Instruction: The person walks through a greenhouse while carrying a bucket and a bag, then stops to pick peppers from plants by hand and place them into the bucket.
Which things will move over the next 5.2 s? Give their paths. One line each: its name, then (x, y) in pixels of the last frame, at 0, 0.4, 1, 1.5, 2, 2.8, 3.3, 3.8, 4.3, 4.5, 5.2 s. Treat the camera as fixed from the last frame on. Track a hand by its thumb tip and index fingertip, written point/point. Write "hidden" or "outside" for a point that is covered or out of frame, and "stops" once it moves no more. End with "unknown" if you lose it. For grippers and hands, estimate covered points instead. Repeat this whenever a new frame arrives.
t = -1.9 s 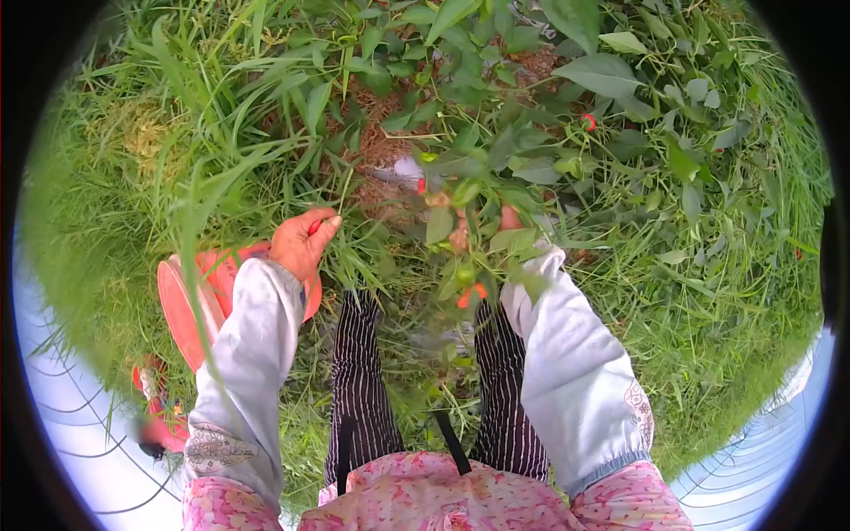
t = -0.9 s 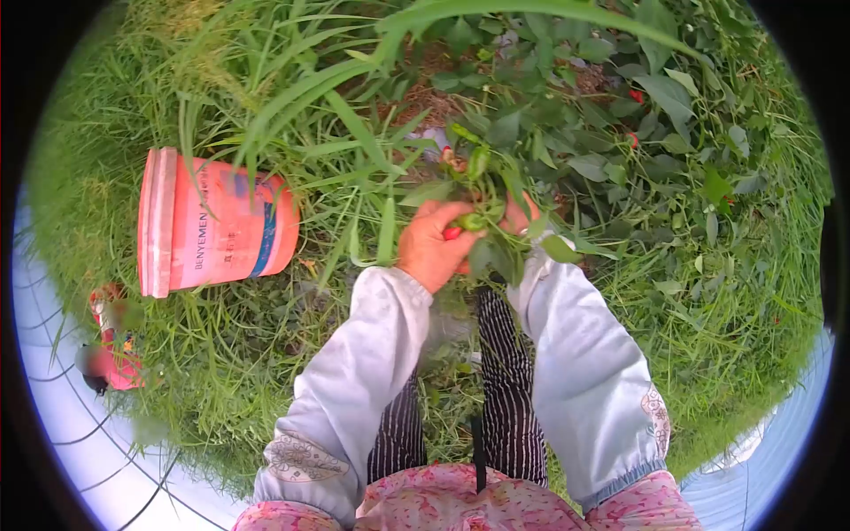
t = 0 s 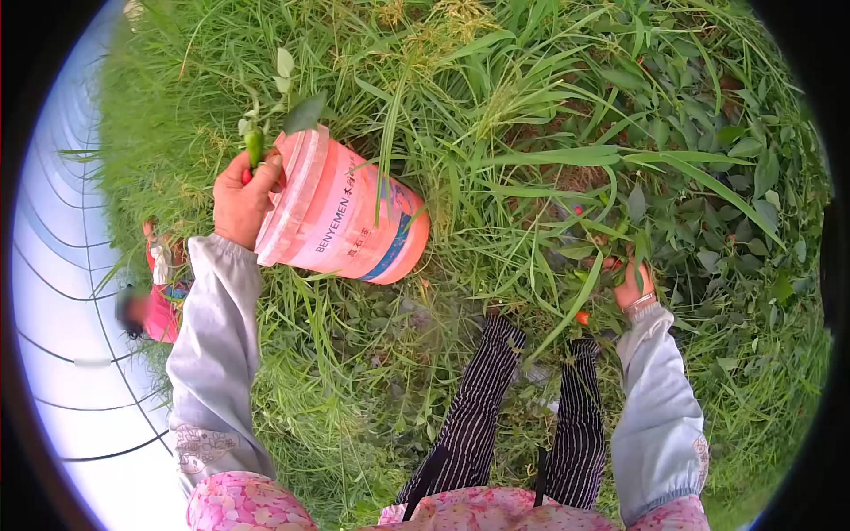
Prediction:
pink plastic bucket: (340, 212) (340, 212) (340, 212) (340, 212) (340, 212) (340, 212) (340, 212) (336, 203) (325, 236) (330, 224) (334, 224)
handful of red and green peppers with leaves: (252, 151) (460, 254) (507, 307) (504, 343) (503, 325) (476, 302) (358, 280) hidden hidden hidden hidden
green pepper: hidden hidden hidden (513, 291) (529, 310) (508, 287) (533, 303) hidden hidden hidden hidden
left hand: (284, 161)/(287, 156) (459, 266)/(456, 239) (486, 306)/(497, 282) (508, 346)/(516, 327) (513, 333)/(511, 304) (497, 307)/(492, 290) (375, 288)/(372, 270) (288, 182)/(291, 176) (358, 312)/(348, 304) (360, 301)/(352, 291) (360, 301)/(349, 274)
right hand: (612, 265)/(611, 245) (612, 253)/(612, 252) (514, 294)/(521, 287) (533, 283)/(532, 282) (520, 287)/(515, 297) (506, 266)/(501, 272) (528, 281)/(530, 287) (540, 341)/(551, 328) (532, 330)/(535, 319) (505, 313)/(512, 301) (393, 284)/(390, 264)

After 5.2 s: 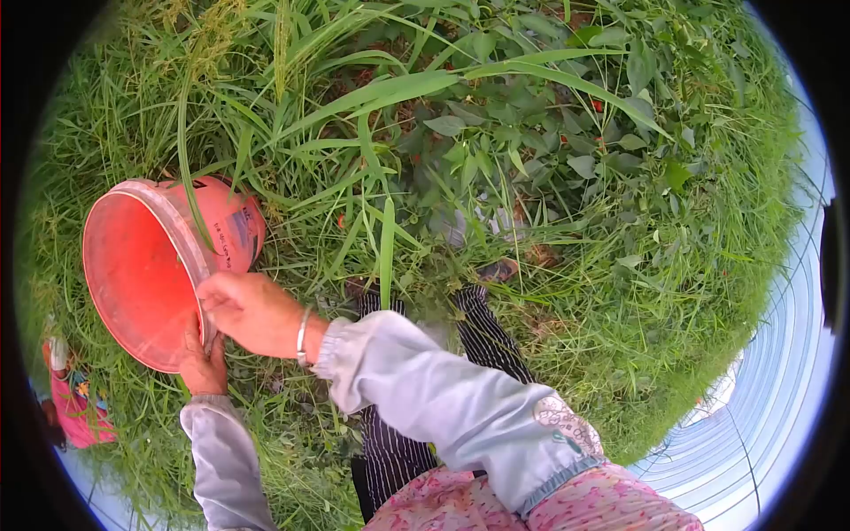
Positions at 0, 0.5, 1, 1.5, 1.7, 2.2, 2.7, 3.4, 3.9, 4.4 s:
left hand: (215, 338)/(193, 313) (272, 331)/(264, 305) (397, 293)/(397, 280) (476, 261)/(477, 235) (495, 265)/(489, 241) (532, 286)/(517, 288) (458, 221)/(457, 226) (421, 155)/(414, 145) (449, 185)/(446, 169) (471, 214)/(464, 203)
right hand: (221, 312)/(212, 290) (436, 214)/(447, 203) (455, 193)/(450, 189) (496, 211)/(486, 209) (499, 217)/(489, 213) (500, 219)/(498, 214) (524, 214)/(515, 211) (515, 215)/(511, 212) (496, 226)/(491, 206) (489, 199)/(486, 203)

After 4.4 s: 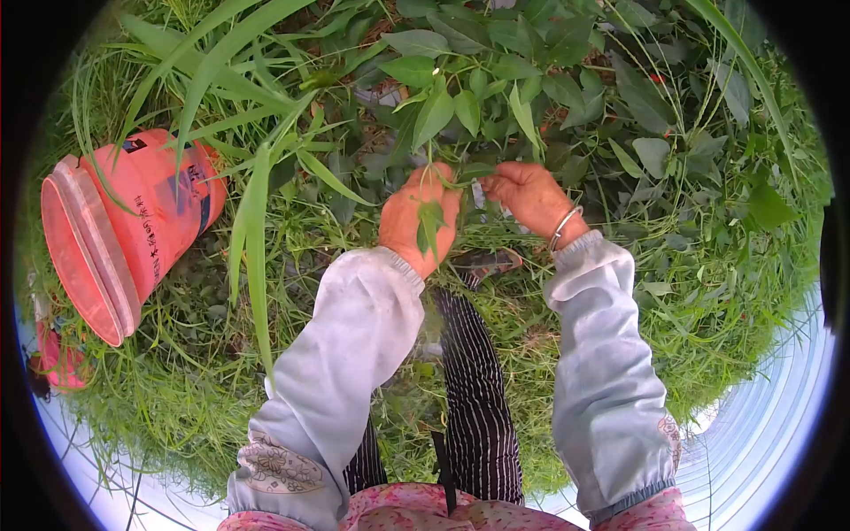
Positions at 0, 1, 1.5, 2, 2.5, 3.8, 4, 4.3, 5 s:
handful of red and green peppers: hidden hidden hidden hidden hidden hidden hidden (381, 258) (360, 264)
left hand: (454, 194)/(447, 176) (424, 246)/(418, 196) (368, 204)/(383, 192) (439, 157)/(437, 139) (446, 172)/(443, 166) (399, 209)/(398, 199) (436, 235)/(439, 214) (409, 251)/(407, 225) (441, 263)/(438, 254)
right hand: (488, 175)/(484, 180) (425, 141)/(430, 123) (423, 151)/(420, 145) (459, 164)/(448, 157) (456, 152)/(451, 160) (450, 189)/(461, 174) (406, 187)/(412, 179) (421, 183)/(418, 181) (427, 200)/(422, 176)

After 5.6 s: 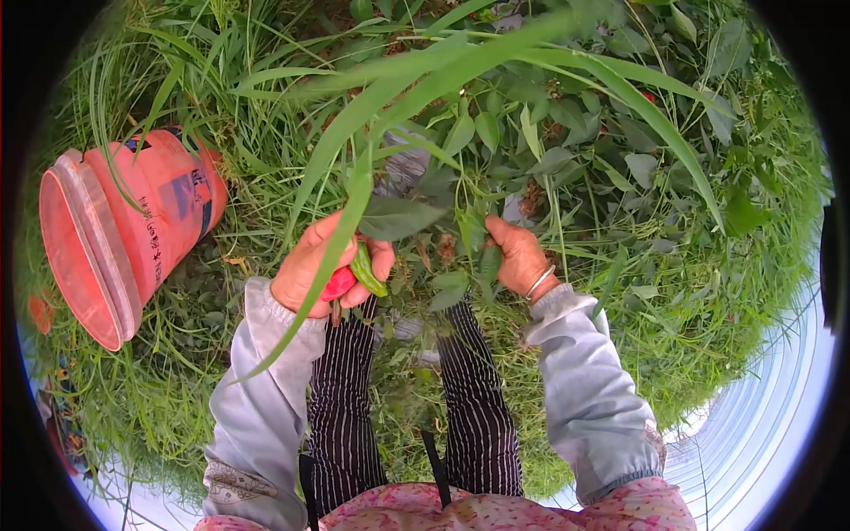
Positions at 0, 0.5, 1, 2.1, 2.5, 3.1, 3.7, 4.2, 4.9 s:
handful of red and green peppers: (353, 276) (406, 284) (434, 288) hidden hidden hidden hidden (400, 329) (433, 314)
left hand: (345, 234)/(380, 232) (379, 256)/(375, 230) (450, 263)/(446, 245) (464, 252)/(463, 237) (467, 237)/(465, 228) (492, 287)/(489, 283) (476, 292)/(476, 289) (429, 287)/(433, 286) (458, 282)/(455, 274)
right hand: (485, 248)/(480, 230) (535, 219)/(529, 216) (536, 220)/(528, 219) (527, 229)/(529, 225) (526, 231)/(526, 229) (487, 252)/(482, 235) (465, 259)/(460, 233) (465, 239)/(462, 222) (454, 243)/(452, 227)

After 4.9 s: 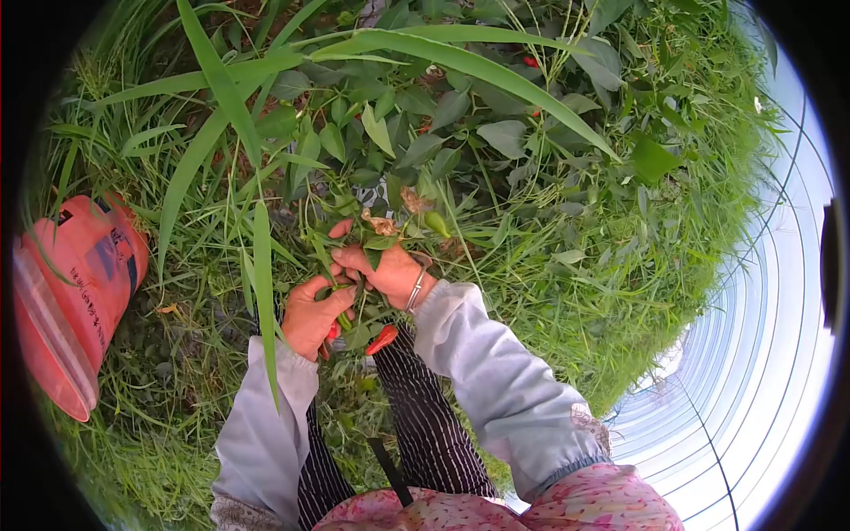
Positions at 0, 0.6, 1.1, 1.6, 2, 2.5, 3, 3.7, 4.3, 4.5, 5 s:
pink plastic bucket: (77, 295) (77, 295) (77, 295) (77, 295) (77, 295) (77, 295) (59, 306) (59, 307) (52, 315) (47, 321) (47, 321)
handful of red and green peppers: (337, 327) (318, 350) (346, 389) (321, 405) (60, 400) hidden hidden hidden hidden hidden hidden
left hand: (353, 290)/(351, 283) (341, 361)/(336, 353) (374, 404)/(377, 389) (340, 414)/(341, 399) (67, 401)/(55, 385) unknown
right hand: (338, 254)/(336, 238) (363, 289)/(369, 250) (355, 381)/(370, 370) (376, 318)/(385, 333) (305, 332)/(289, 292) (280, 422)/(271, 385) (155, 59)/(159, 56) (349, 35)/(355, 36) (344, 31)/(362, 25) (295, 74)/(318, 46) unknown

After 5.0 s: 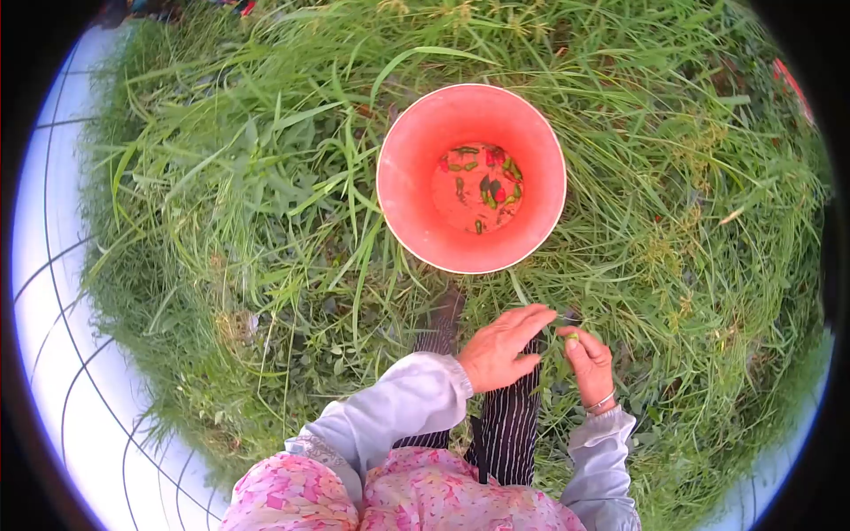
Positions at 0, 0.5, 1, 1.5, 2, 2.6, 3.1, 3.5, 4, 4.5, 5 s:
pink plastic bucket: (471, 179) (471, 179) (471, 179) (471, 179) (478, 175) (487, 173) (482, 178) (444, 133) (468, 28) (480, 33) (484, 30)
small green pepper: (572, 337) (511, 321) (522, 257) hidden hidden hidden hidden hidden hidden hidden hidden
left hand: (536, 353)/(548, 314) (508, 336)/(502, 331) (478, 360)/(475, 353) (360, 299)/(357, 287) (338, 312)/(336, 297) (344, 281)/(342, 271) (341, 268)/(339, 266) (339, 274)/(338, 268) (328, 279)/(323, 264) (325, 270)/(320, 266) (349, 274)/(354, 274)
right hand: (570, 343)/(564, 334) (510, 327)/(504, 320) (523, 247)/(519, 246) (548, 214)/(560, 199) (545, 206)/(552, 199) (553, 209)/(557, 196) (545, 219)/(548, 206) (552, 189)/(554, 177) (533, 75)/(544, 69) (548, 67)/(556, 60) (547, 60)/(557, 50)

